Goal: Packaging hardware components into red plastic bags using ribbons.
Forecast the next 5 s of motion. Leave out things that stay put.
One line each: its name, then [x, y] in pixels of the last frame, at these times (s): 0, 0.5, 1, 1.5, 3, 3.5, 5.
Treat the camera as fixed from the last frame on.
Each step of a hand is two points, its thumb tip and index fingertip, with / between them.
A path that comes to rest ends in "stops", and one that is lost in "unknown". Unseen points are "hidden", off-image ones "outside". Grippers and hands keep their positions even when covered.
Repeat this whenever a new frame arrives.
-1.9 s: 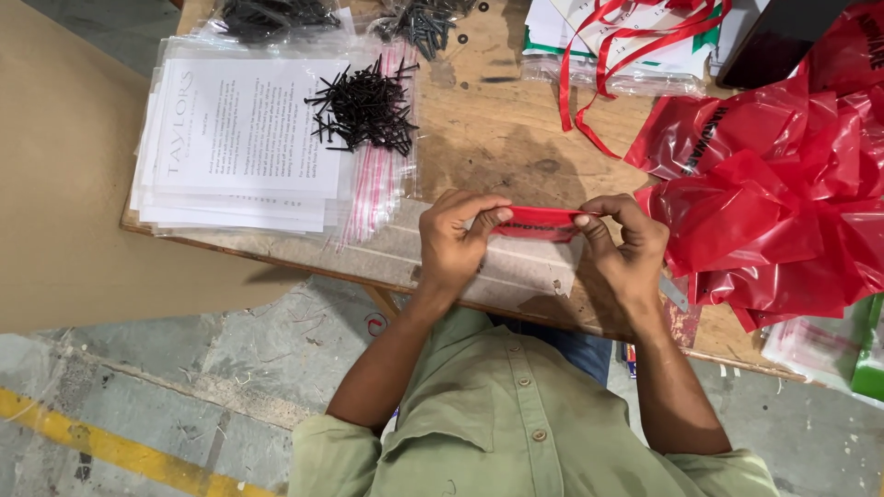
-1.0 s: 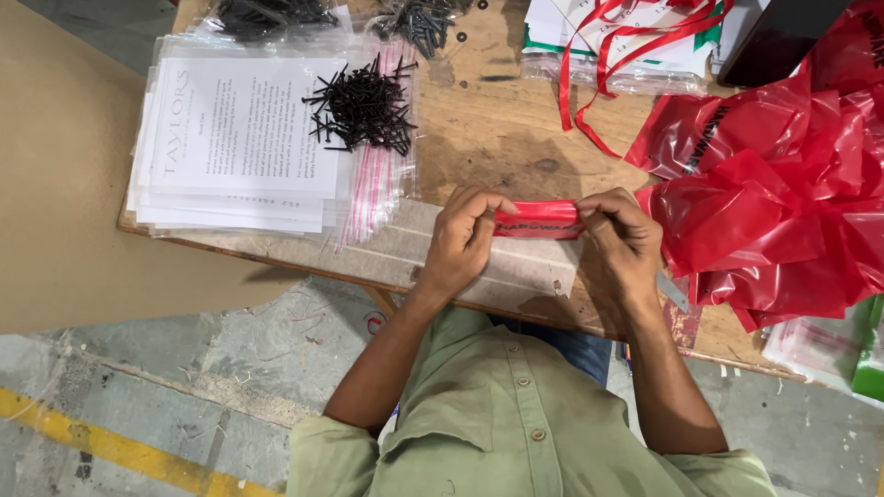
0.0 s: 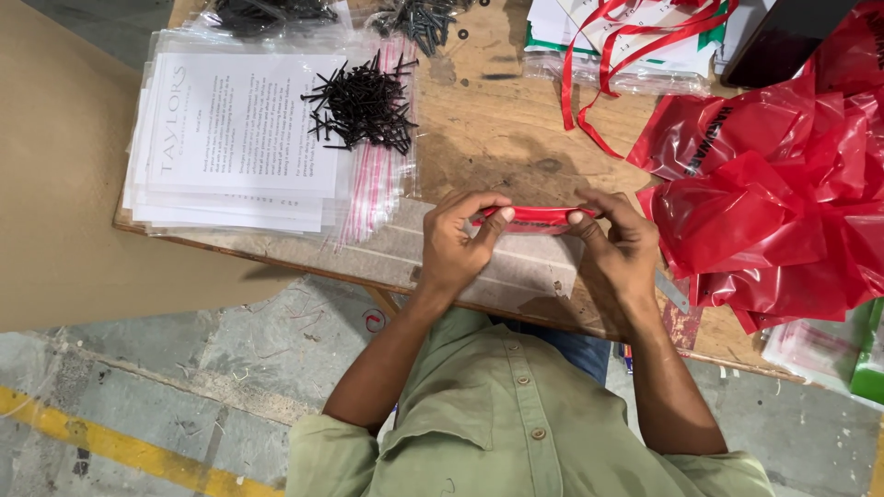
rolled red plastic hardware bag: [537, 218] [541, 220] [536, 225] [534, 233] [553, 372] [552, 375] [546, 285]
left hand: [510, 211]/[505, 200] [498, 218]/[513, 213] [519, 225]/[510, 213] [517, 222]/[509, 221] [529, 350]/[497, 355] [534, 354]/[520, 340] [520, 292]/[498, 287]
right hand: [572, 218]/[575, 196] [566, 222]/[566, 202] [558, 226]/[561, 215] [566, 223]/[564, 219] [564, 379]/[560, 359] [564, 371]/[566, 371] [569, 295]/[568, 264]

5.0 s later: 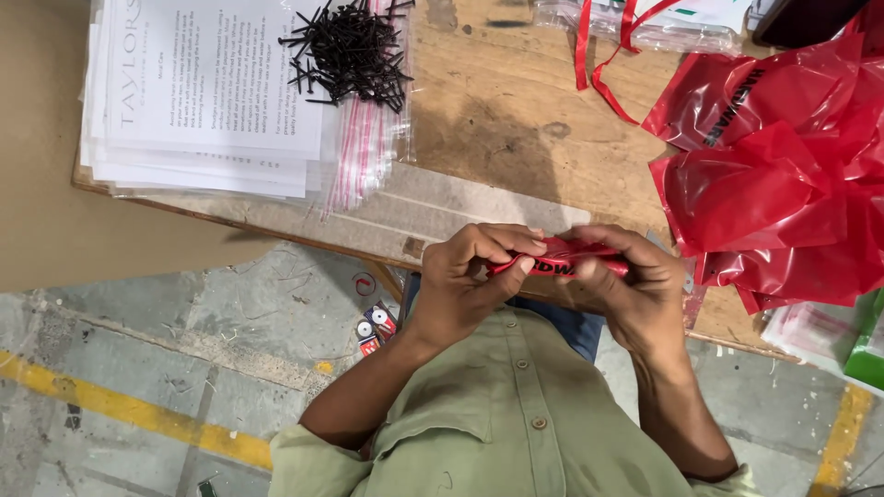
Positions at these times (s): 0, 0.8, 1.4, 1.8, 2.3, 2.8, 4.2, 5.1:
rolled red plastic hardware bag: [555, 258] [566, 261] [565, 261] [567, 262] [563, 257] [555, 262] [241, 332] [368, 313]
left hand: [527, 266]/[503, 260] [547, 277]/[536, 213] [548, 266]/[545, 252] [553, 265]/[544, 260] [538, 247]/[513, 201] [537, 270]/[546, 254] [230, 340]/[203, 330] [353, 308]/[342, 277]
right hand: [579, 269]/[580, 234] [569, 282]/[585, 248] [574, 273]/[577, 252] [582, 268]/[599, 248] [584, 266]/[577, 243] [560, 265]/[551, 248] [414, 269]/[392, 252] [496, 297]/[501, 295]

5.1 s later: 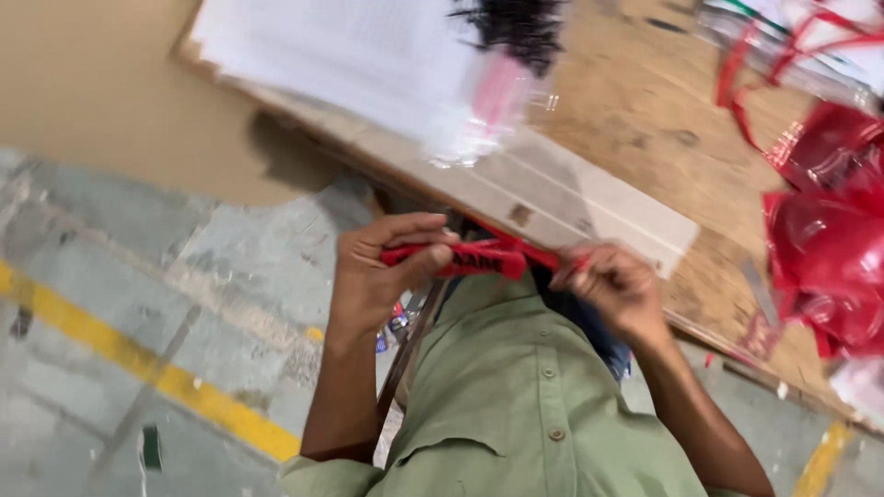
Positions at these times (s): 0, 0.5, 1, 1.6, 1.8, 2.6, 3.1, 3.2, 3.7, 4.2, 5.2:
rolled red plastic hardware bag: [456, 258] [588, 270] [607, 253] [595, 177] [627, 228] [623, 186] [618, 195] [606, 207] [634, 217] [643, 215] [613, 241]
long red ribbon: [541, 255] [561, 234] [541, 209] [477, 196] [480, 207] [486, 203] [487, 211] [478, 215] [489, 211] [510, 199] [427, 250]
left hand: [442, 249]/[437, 216] [584, 259]/[587, 235] [602, 242]/[608, 191] [583, 169]/[587, 157] [614, 210]/[622, 194] [607, 187]/[608, 168] [599, 194]/[599, 173] [592, 201]/[593, 182] [603, 247]/[623, 187] [615, 216]/[632, 207] [578, 239]/[584, 227]
right hand: [577, 275]/[584, 273] [650, 223]/[651, 203] [685, 197]/[695, 187] [651, 275]/[639, 271] [642, 251]/[633, 234] [630, 211]/[625, 202] [628, 241]/[625, 213] [629, 247]/[614, 217] [640, 233]/[646, 222] [646, 225]/[650, 221] [626, 257]/[616, 244]

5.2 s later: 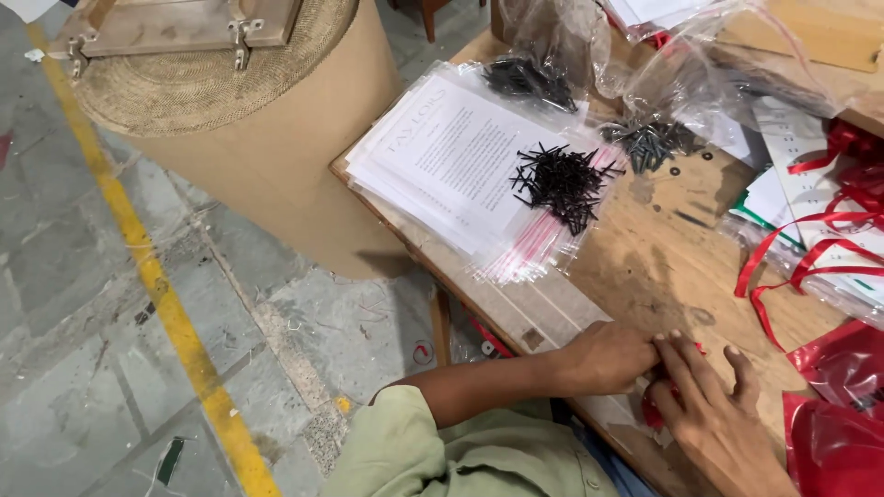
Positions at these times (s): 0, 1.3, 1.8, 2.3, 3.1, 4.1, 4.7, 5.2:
rolled red plastic hardware bag: [666, 384] [677, 355] [666, 355] [673, 357] [672, 343] [676, 370] [676, 372] [693, 358]
long red ribbon: [490, 338] [555, 360] [553, 361] [534, 353] [527, 336] [532, 343] [540, 342] [536, 334]
left hand: [632, 373]/[640, 364] [662, 364]/[676, 354] [654, 357]/[656, 358] [671, 354]/[669, 356] [681, 340]/[681, 357] [668, 372]/[682, 356] [658, 370]/[693, 359] [672, 353]/[675, 359]
right hand: [675, 401]/[668, 385] [675, 381]/[687, 372] [693, 373]/[688, 351] [702, 366]/[692, 360] [695, 374]/[689, 360] [687, 356]/[684, 345] [686, 362]/[693, 339] [695, 380]/[717, 357]

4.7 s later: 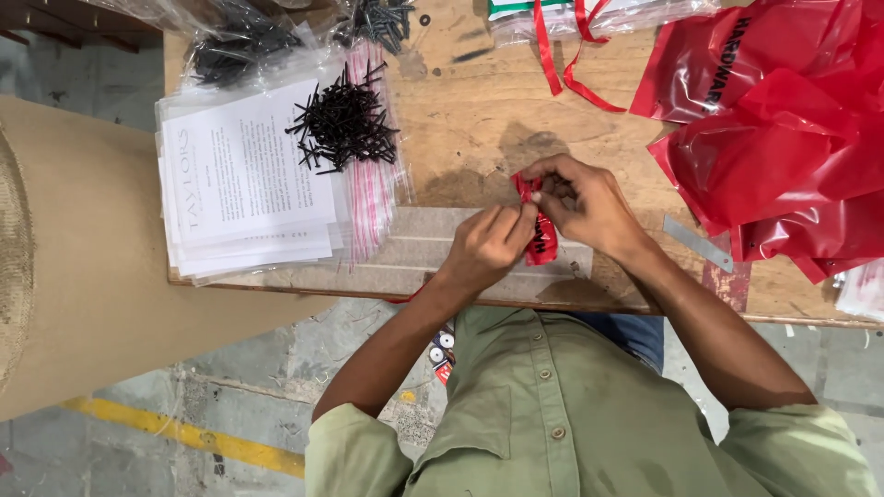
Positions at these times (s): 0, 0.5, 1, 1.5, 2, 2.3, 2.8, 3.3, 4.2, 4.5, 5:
rolled red plastic hardware bag: [536, 218] [534, 199] [521, 212] [518, 211] [528, 212] [519, 211] [530, 223] [534, 226] [502, 201] [493, 197] [492, 203]
long red ribbon: [412, 295] [398, 297] [414, 289] [420, 287] [426, 280] [423, 287] [422, 288] [424, 291] [409, 297] [392, 301] [390, 306]
left hand: [520, 231]/[533, 201] [523, 204]/[533, 204] [518, 206]/[528, 203] [518, 204]/[528, 200] [519, 232]/[520, 213] [502, 225]/[506, 204] [503, 230]/[512, 213] [508, 238]/[516, 217] [486, 204]/[502, 205] [496, 212]/[508, 202] [491, 217]/[492, 197]
right hand: [542, 200]/[532, 175] [541, 221]/[536, 192] [540, 205]/[552, 186] [528, 220]/[533, 191] [558, 194]/[551, 199] [534, 197]/[538, 198] [552, 199]/[553, 208] [566, 191]/[559, 207] [534, 220]/[518, 214] [522, 209]/[517, 211] [497, 198]/[496, 192]

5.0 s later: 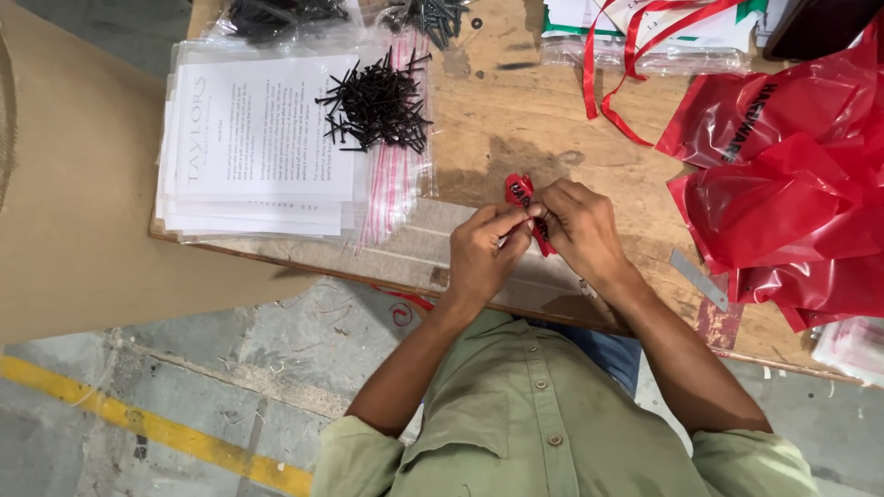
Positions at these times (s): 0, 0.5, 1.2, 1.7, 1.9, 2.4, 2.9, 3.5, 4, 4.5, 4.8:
rolled red plastic hardware bag: [532, 214] [537, 225] [552, 218] [544, 217] [552, 223] [548, 219] [543, 207] [564, 43] [551, 91] hidden hidden
long red ribbon: [414, 300] [424, 300] [491, 290] [493, 275] [494, 279] [530, 231] [528, 230] [519, 167] [552, 194] [531, 188] [537, 202]
gray metal cutter blade: [699, 279] [699, 279] [699, 279] [699, 279] [699, 279] [699, 279] [699, 279] [694, 270] [690, 263] [644, 317] [583, 284]
left hand: [530, 228]/[534, 208] [529, 231]/[528, 214] [537, 222]/[540, 219] [538, 224]/[546, 227] [538, 228]/[545, 226] [532, 225]/[537, 224] [533, 222]/[538, 220] [492, 260]/[493, 248] [549, 268]/[553, 256] [502, 305]/[506, 293] [514, 302]/[517, 277]
right hand: [536, 211]/[537, 205] [534, 202]/[531, 198] [559, 244]/[559, 211] [552, 239]/[556, 219] [549, 231]/[555, 216] [562, 225]/[565, 216] [547, 234]/[544, 208] [613, 84]/[608, 51] [682, 317]/[724, 276] [684, 341]/[676, 316] [590, 312]/[595, 293]

